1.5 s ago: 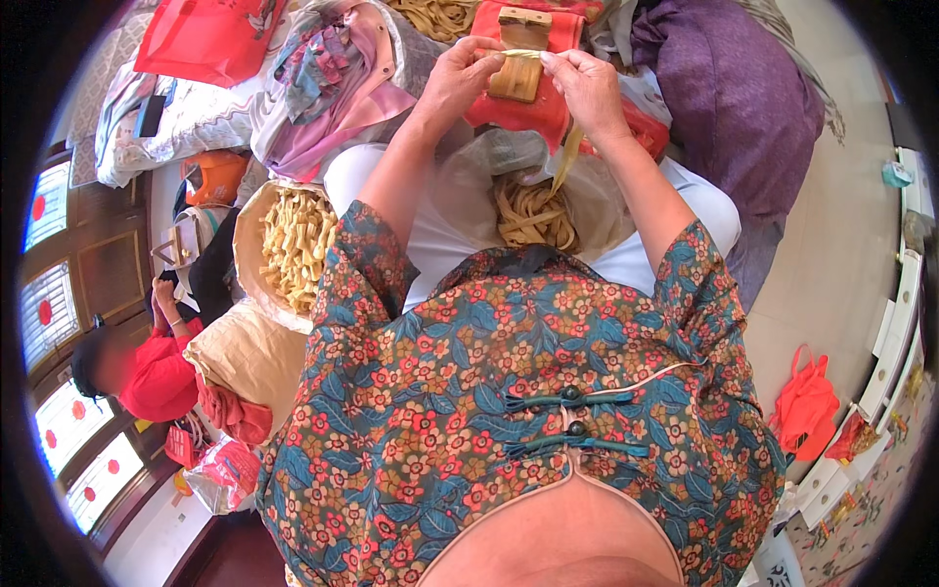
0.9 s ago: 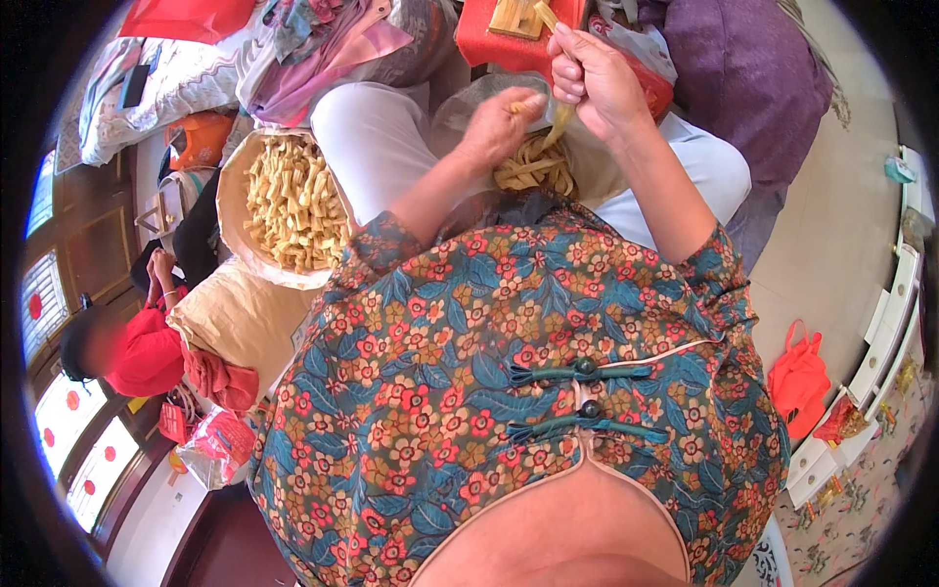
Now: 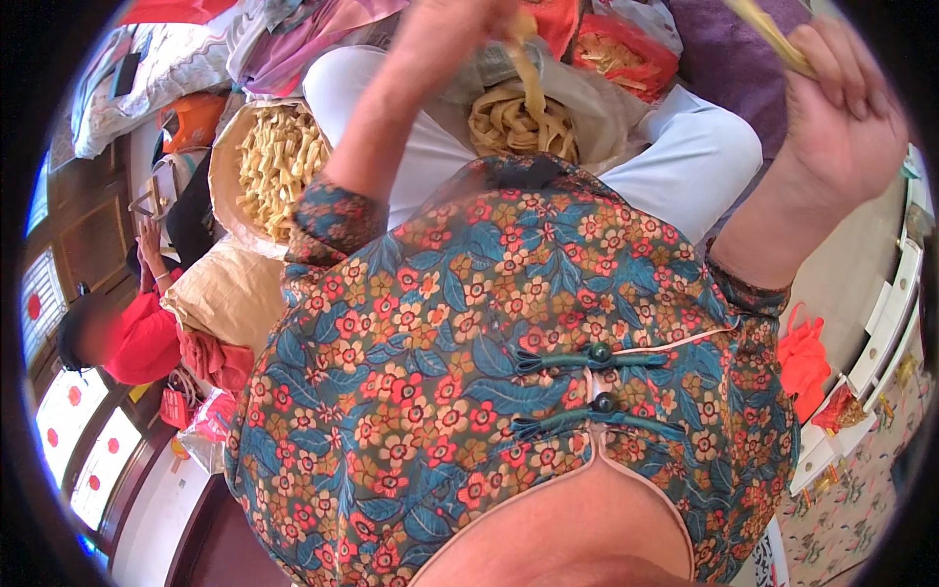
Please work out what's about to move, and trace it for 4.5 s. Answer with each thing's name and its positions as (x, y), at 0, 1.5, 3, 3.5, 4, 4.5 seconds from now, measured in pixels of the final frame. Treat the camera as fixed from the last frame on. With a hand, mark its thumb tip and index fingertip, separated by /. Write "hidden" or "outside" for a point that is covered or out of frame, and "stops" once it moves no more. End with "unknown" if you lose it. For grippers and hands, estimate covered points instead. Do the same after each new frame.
long yellow tofu skin strip: (778, 41) (503, 55) (521, 52) (512, 4) outside outside
bunch of tofu skin knots: hidden (476, 63) hidden (453, 9) outside (468, 6)
left hand: (508, 2)/(495, 20) (483, 49)/(499, 36) (496, 68)/(509, 40) (488, 4)/(500, 1) outside outside/(472, 15)

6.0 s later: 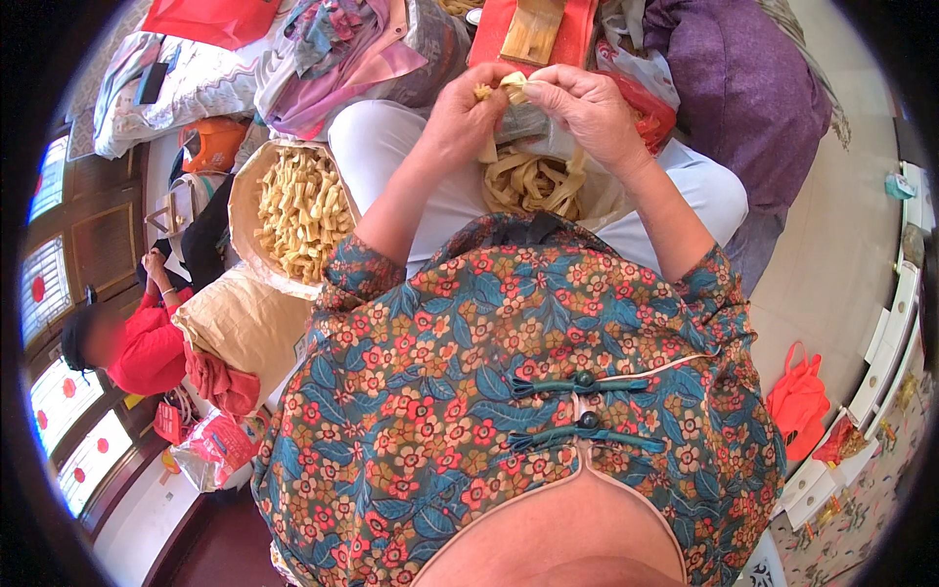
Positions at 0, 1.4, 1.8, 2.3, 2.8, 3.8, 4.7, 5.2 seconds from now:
long yellow tofu skin strip: (516, 88) (513, 109) (530, 59) (550, 28) (580, 78) (537, 107) (535, 104) (515, 108)
bunch of tofu skin knots: (483, 92) hidden (478, 61) (486, 27) (471, 60) hidden hidden hidden
left hand: (507, 86)/(515, 80) (505, 111)/(506, 96) (516, 60)/(522, 59) (515, 28)/(518, 31) (462, 29)/(490, 23) (301, 148)/(293, 152) (516, 125)/(522, 112) (509, 115)/(518, 107)
right hand: (533, 87)/(525, 91) (516, 106)/(523, 104) (546, 59)/(555, 71) (554, 26)/(559, 40) (576, 69)/(574, 81) (537, 110)/(536, 111) (535, 98)/(532, 109) (521, 117)/(525, 112)

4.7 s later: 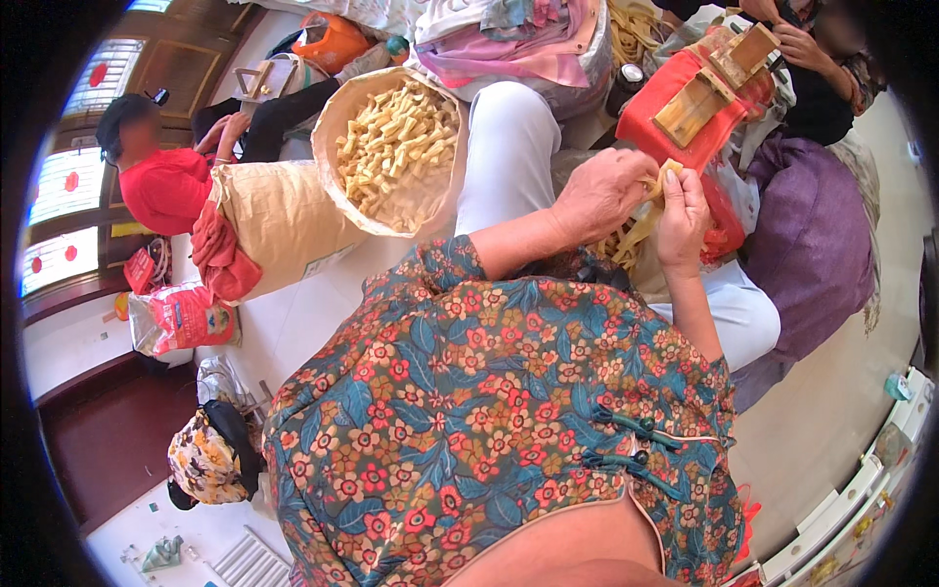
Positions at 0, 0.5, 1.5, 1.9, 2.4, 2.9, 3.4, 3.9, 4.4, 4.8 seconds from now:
long yellow tofu skin strip: (665, 176) (652, 172) (685, 176) (643, 190) (678, 144) (701, 120) (678, 210) (648, 152) (657, 165) (666, 149)
bunch of tofu skin knots: hidden hidden hidden hidden hidden hidden (641, 105) (625, 133) (638, 147) (625, 123)
left hand: (641, 184)/(651, 177) (644, 174)/(653, 171) (645, 149)/(654, 136) (626, 181)/(648, 173) (657, 127)/(666, 127) (677, 99)/(673, 104) (667, 118)/(646, 129) (654, 147)/(661, 160) (652, 136)/(672, 132) (659, 136)/(665, 147)
right hand: (667, 172)/(658, 178) (655, 182)/(658, 179) (706, 177)/(699, 184) (646, 191)/(642, 204) (684, 150)/(677, 164) (706, 122)/(699, 136) (696, 138)/(694, 142) (658, 150)/(654, 148) (670, 147)/(655, 162) (682, 152)/(670, 152)

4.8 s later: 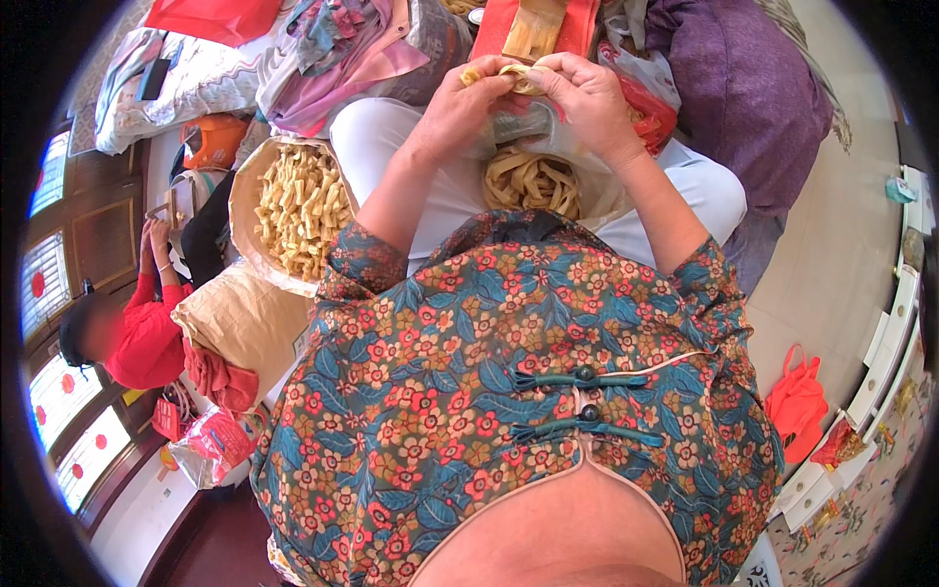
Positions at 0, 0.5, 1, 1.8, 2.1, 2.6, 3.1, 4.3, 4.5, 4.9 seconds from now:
long yellow tofu skin strip: (521, 78) (518, 61) (545, 67) (531, 46) (545, 33) (563, 48) (560, 91) (528, 92) (516, 93) (515, 74)
bunch of tofu skin knots: (469, 76) (488, 82) (484, 84) (476, 47) (484, 33) (482, 29) (488, 73) (501, 105) (493, 111) (465, 80)
left hand: (509, 69)/(523, 75) (516, 67)/(518, 93) (506, 72)/(504, 49) (508, 50)/(514, 46) (515, 28)/(516, 26) (498, 32)/(497, 33) (459, 41)/(490, 43) (512, 103)/(509, 99) (499, 93)/(513, 67) (501, 83)/(513, 80)
right hand: (533, 72)/(526, 78) (541, 60)/(528, 67) (554, 57)/(556, 66) (541, 52)/(543, 66) (554, 37)/(558, 50) (564, 46)/(569, 61) (564, 63)/(549, 70) (529, 79)/(525, 85) (526, 74)/(517, 88) (521, 88)/(529, 78)

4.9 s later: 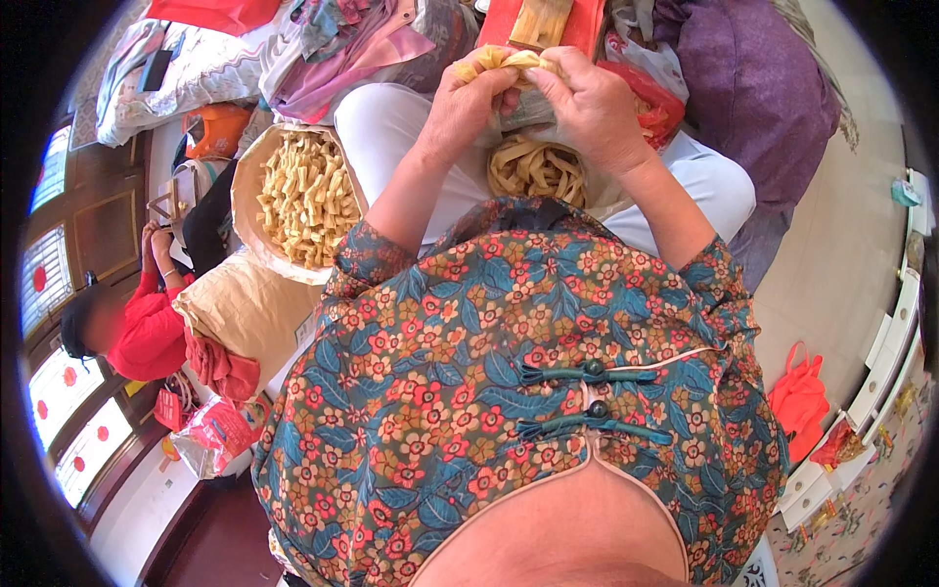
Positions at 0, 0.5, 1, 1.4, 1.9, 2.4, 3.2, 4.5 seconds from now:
long yellow tofu skin strip: (525, 62) (521, 58) (549, 56) (530, 51) (537, 112) (527, 95) (551, 17) hidden
bunch of tofu skin knots: (474, 66) (478, 66) (471, 52) (454, 64) (523, 111) (511, 109) (493, 8) hidden
left hand: (511, 70)/(523, 68) (513, 60)/(521, 66) (514, 53)/(516, 52) (491, 61)/(465, 57) (537, 132)/(531, 103) (513, 98)/(526, 81) (526, 14)/(525, 19) (289, 126)/(263, 122)
right hand: (532, 75)/(539, 65) (539, 57)/(538, 64) (585, 41)/(581, 49) (562, 55)/(559, 60) (540, 104)/(547, 114) (534, 94)/(543, 109) (565, 13)/(564, 22) (598, 120)/(596, 123)

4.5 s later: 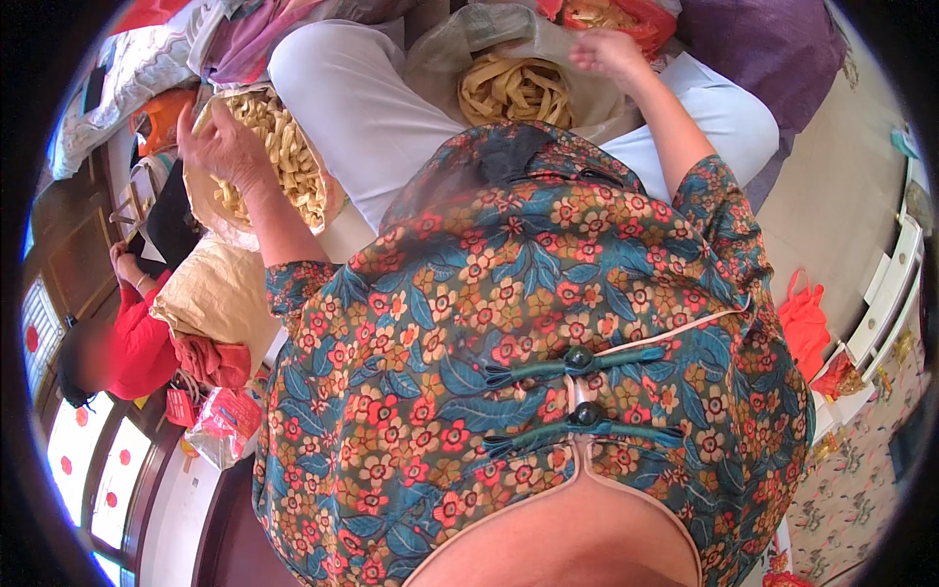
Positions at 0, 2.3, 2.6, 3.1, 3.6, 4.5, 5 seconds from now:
long yellow tofu skin strip: hidden (604, 40) outside (503, 7) outside outside outside
left hand: (222, 103)/(194, 108) outside/(427, 3) unknown

